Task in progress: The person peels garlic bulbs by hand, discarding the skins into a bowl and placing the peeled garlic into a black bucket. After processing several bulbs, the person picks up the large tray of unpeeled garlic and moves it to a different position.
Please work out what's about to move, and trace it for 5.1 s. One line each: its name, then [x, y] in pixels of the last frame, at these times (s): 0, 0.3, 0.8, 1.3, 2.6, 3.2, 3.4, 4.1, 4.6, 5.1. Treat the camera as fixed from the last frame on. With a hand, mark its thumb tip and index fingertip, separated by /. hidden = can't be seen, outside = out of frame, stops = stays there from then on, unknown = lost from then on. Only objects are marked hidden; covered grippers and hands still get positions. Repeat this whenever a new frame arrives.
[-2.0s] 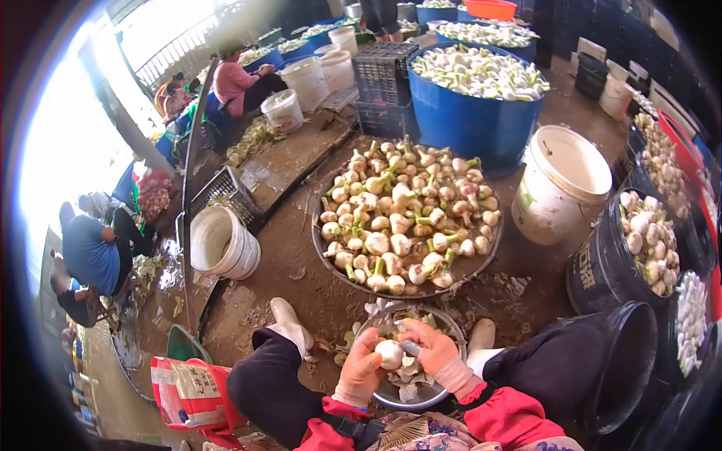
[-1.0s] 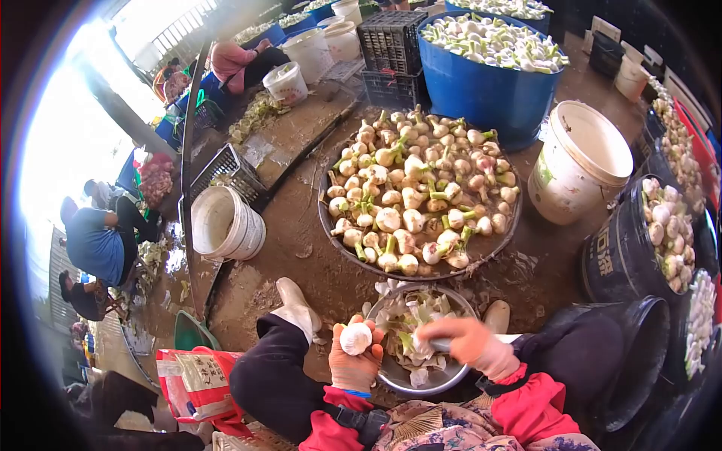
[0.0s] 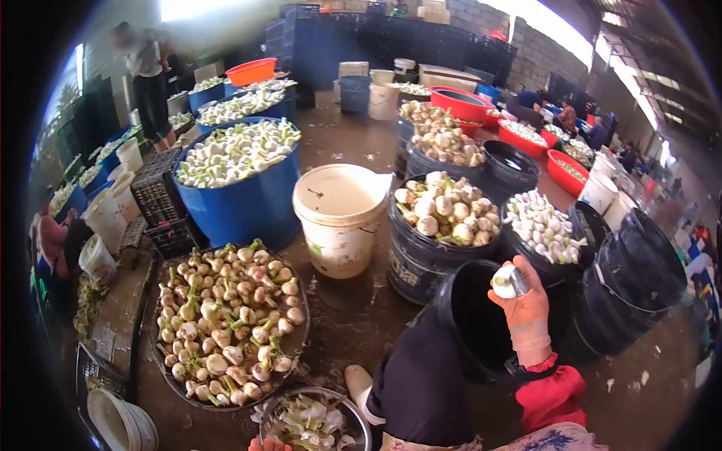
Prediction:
small metal knife: [519, 281] [515, 313] [433, 316] [299, 305] [286, 425] [288, 432] [284, 431] [295, 426] [301, 423] [291, 436]
black plastic bucket: [479, 316] [479, 316] [482, 323] hidden hidden hidden hidden [472, 332] stops
garlic bulb: [505, 282] [466, 353] hidden hidden hidden hidden hidden hidden hidden hidden
garlic bulb: hidden hidden hidden hidden [279, 438] [275, 444] [270, 446] [268, 441] outside outside
left hand: outside/[255, 440] [254, 449]/[261, 438] [256, 449]/[260, 439] [271, 435]/[277, 434] [297, 441]/[265, 431] [280, 446]/[262, 433] [253, 450]/[258, 433] [290, 448]/[252, 437] outside/[275, 442] [277, 447]/[275, 443]
right hand: [512, 278]/[516, 258] [514, 315]/[520, 296] [529, 319]/[535, 300] [304, 300]/[280, 289] [276, 425]/[270, 407] [280, 430]/[267, 421] [277, 433]/[265, 427] [290, 435]/[275, 429] [295, 419]/[290, 415] [291, 428]/[275, 426]

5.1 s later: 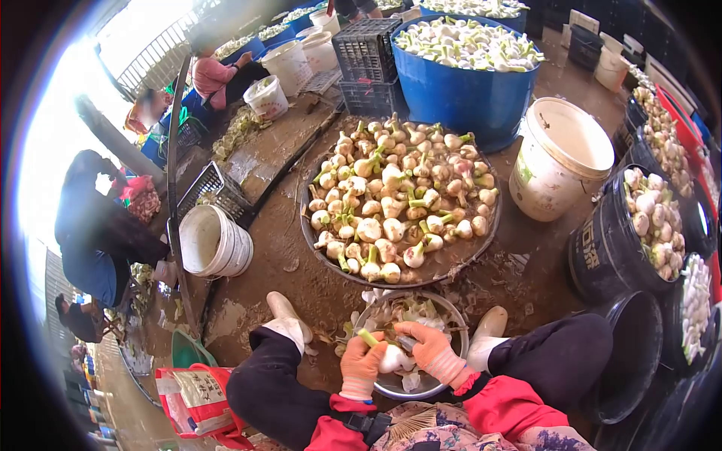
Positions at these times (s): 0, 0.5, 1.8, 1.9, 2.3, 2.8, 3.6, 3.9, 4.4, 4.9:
small metal knife: [406, 343] [409, 329] [568, 141] [567, 132] hidden hidden [364, 235] [356, 240] [373, 276] [403, 336]
white plastic bucket: [561, 159] [561, 159] [561, 159] [561, 159] [547, 154] [530, 186] [548, 182] stops
garlic bulb: [389, 357] [373, 348] [550, 139] [562, 125] hidden hidden hidden hidden hidden hidden
garlic bulb: hidden hidden hidden hidden hidden hidden hidden hidden [371, 228] [385, 337]
left hand: [381, 344]/[380, 338] [353, 340]/[360, 332] [363, 328]/[366, 312] [359, 328]/[363, 312] [340, 331]/[343, 331] [337, 361]/[339, 364] [327, 326]/[326, 327] [336, 332]/[339, 325] [344, 327]/[345, 320] [394, 351]/[377, 318]
right hand: [413, 336]/[398, 325] [412, 328]/[407, 317] [559, 159]/[551, 161] [581, 161]/[572, 160] [560, 146]/[560, 145] [564, 205]/[552, 195] [366, 241]/[359, 226] [353, 242]/[364, 224] [367, 239]/[368, 224] [396, 331]/[390, 316]

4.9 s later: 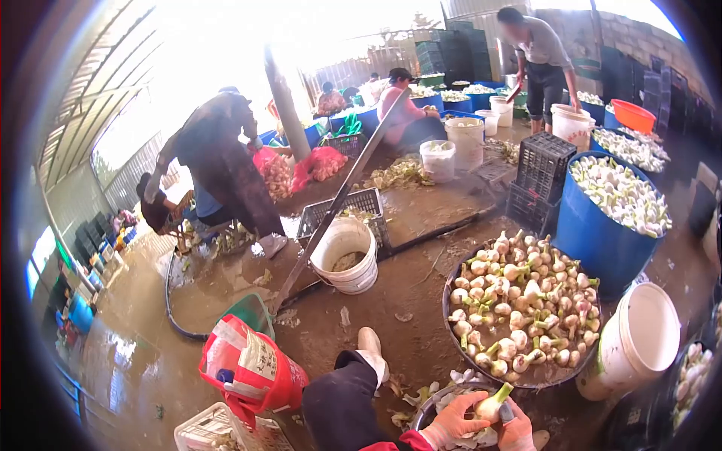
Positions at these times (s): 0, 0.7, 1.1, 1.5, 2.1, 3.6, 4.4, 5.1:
small metal knife: [505, 413] [512, 418] [501, 418] [471, 430] [489, 417] [628, 366] [541, 360] [515, 396]
garlic bulb: [489, 409] [492, 410] [473, 407] [470, 405] [460, 419] [610, 355] hidden hidden
garlic bulb: hidden hidden hidden hidden hidden hidden [529, 368] [484, 413]
left hand: [488, 422]/[486, 393] [480, 410]/[492, 398] [455, 394]/[476, 401] [468, 406]/[460, 390] [447, 398]/[466, 402] [451, 394]/[464, 393] [478, 401]/[475, 389] [482, 420]/[476, 401]
right hand: [505, 406]/[502, 395] [508, 414]/[508, 399] [498, 416]/[500, 404] [474, 426]/[472, 416] [489, 419]/[487, 408] [617, 366]/[614, 360] [540, 362]/[535, 356] [488, 405]/[486, 398]

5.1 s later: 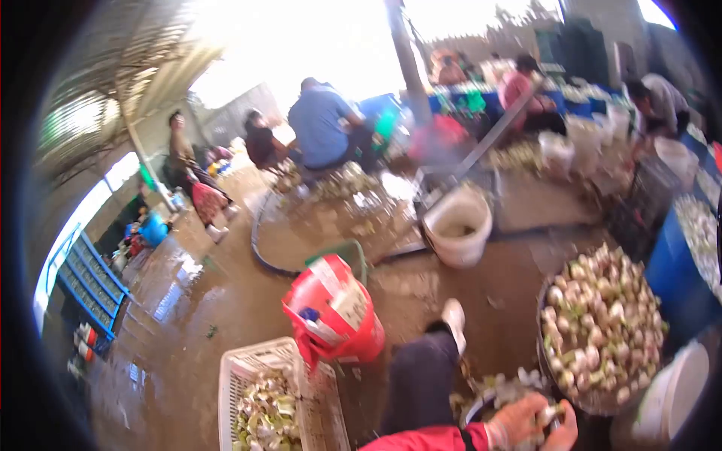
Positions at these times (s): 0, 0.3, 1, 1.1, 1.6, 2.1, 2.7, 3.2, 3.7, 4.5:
small metal knife: [577, 409] [561, 421] [528, 428] [542, 425] [536, 425] [541, 426] [532, 428] [537, 424] hidden hidden
garlic bulb: [547, 417] [547, 410] [531, 407] [538, 414] [526, 420] [534, 418] [526, 415] [532, 417] [528, 407] [525, 404]
left hand: [542, 423]/[545, 403] [539, 398]/[550, 398] [535, 407]/[531, 396] [540, 409]/[540, 405] [528, 437]/[536, 393] [534, 422]/[537, 397] [522, 396]/[527, 400] [531, 413]/[530, 407] [523, 395]/[526, 387] [519, 394]/[521, 385]
right hand: [556, 410]/[556, 403] [563, 415]/[565, 402] [532, 426]/[534, 417] [543, 424]/[544, 416] [538, 431]/[548, 407] [540, 428]/[551, 406] [531, 429]/[537, 413] [538, 425]/[548, 409] [537, 427]/[542, 414] [524, 431]/[536, 413]

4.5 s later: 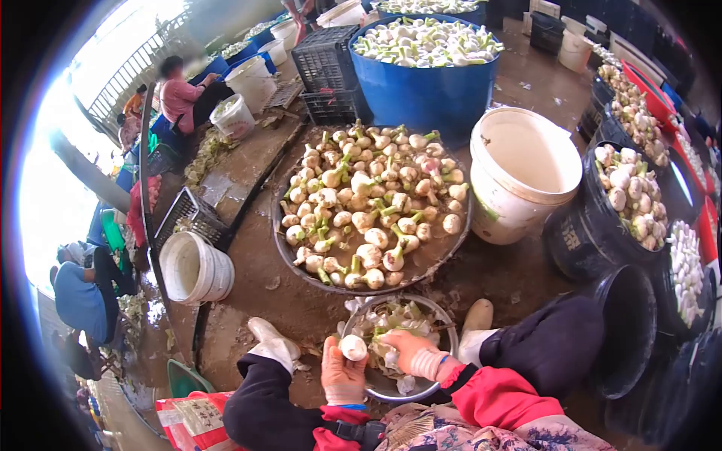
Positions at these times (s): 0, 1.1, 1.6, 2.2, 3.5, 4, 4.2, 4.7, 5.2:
small metal knife: hidden [624, 283] [612, 286] [495, 187] [513, 290] [390, 254] [396, 297] [395, 371] [409, 365]
black plastic bucket: [620, 330] [620, 330] [620, 330] [620, 330] [552, 297] [573, 305] stops
white plastic bucket: [522, 175] [522, 175] [522, 175] [510, 166] [518, 177] stops
garlic bulb: [353, 347] [627, 267] hidden hidden hidden hidden hidden hidden hidden
garlic bulb: hidden hidden hidden hidden hidden [385, 254] [387, 298] [376, 369] [388, 363]
left hand: [333, 351]/[331, 339] [354, 340]/[361, 331] [415, 387]/[414, 390] [438, 410]/[440, 423] [384, 365]/[387, 361] [383, 313]/[375, 296] [390, 312]/[378, 281] [387, 385]/[371, 358] [386, 382]/[381, 337]
right hand: [389, 356]/[379, 335] [620, 276]/[623, 249] [615, 284]/[615, 262] [494, 187]/[486, 171] [506, 286]/[513, 278] [394, 257]/[388, 248] [406, 296]/[393, 285] [402, 371]/[403, 344] [406, 364]/[404, 352]

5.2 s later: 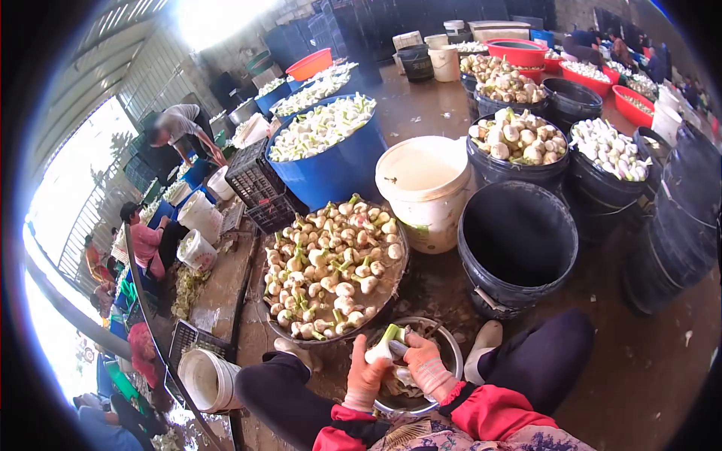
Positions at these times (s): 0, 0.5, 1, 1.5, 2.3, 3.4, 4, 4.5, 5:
small metal knife: [398, 348] [390, 358] [427, 330] [385, 358] hidden hidden [399, 352] stops
garlic bulb: [380, 353] [370, 349] [350, 367] [365, 368] [499, 237] hidden hidden hidden hidden
left hand: [381, 362]/[366, 338] [370, 351]/[358, 339] [323, 358]/[345, 354] [347, 354]/[362, 352] [374, 264]/[376, 263] [406, 359]/[393, 331] [392, 360]/[383, 341] stops
right hand: [395, 348]/[389, 340] [392, 352]/[385, 342] [420, 329]/[416, 322] [386, 357]/[377, 346] [399, 370]/[389, 364] [407, 347]/[397, 332] [395, 347]/[392, 337] stops

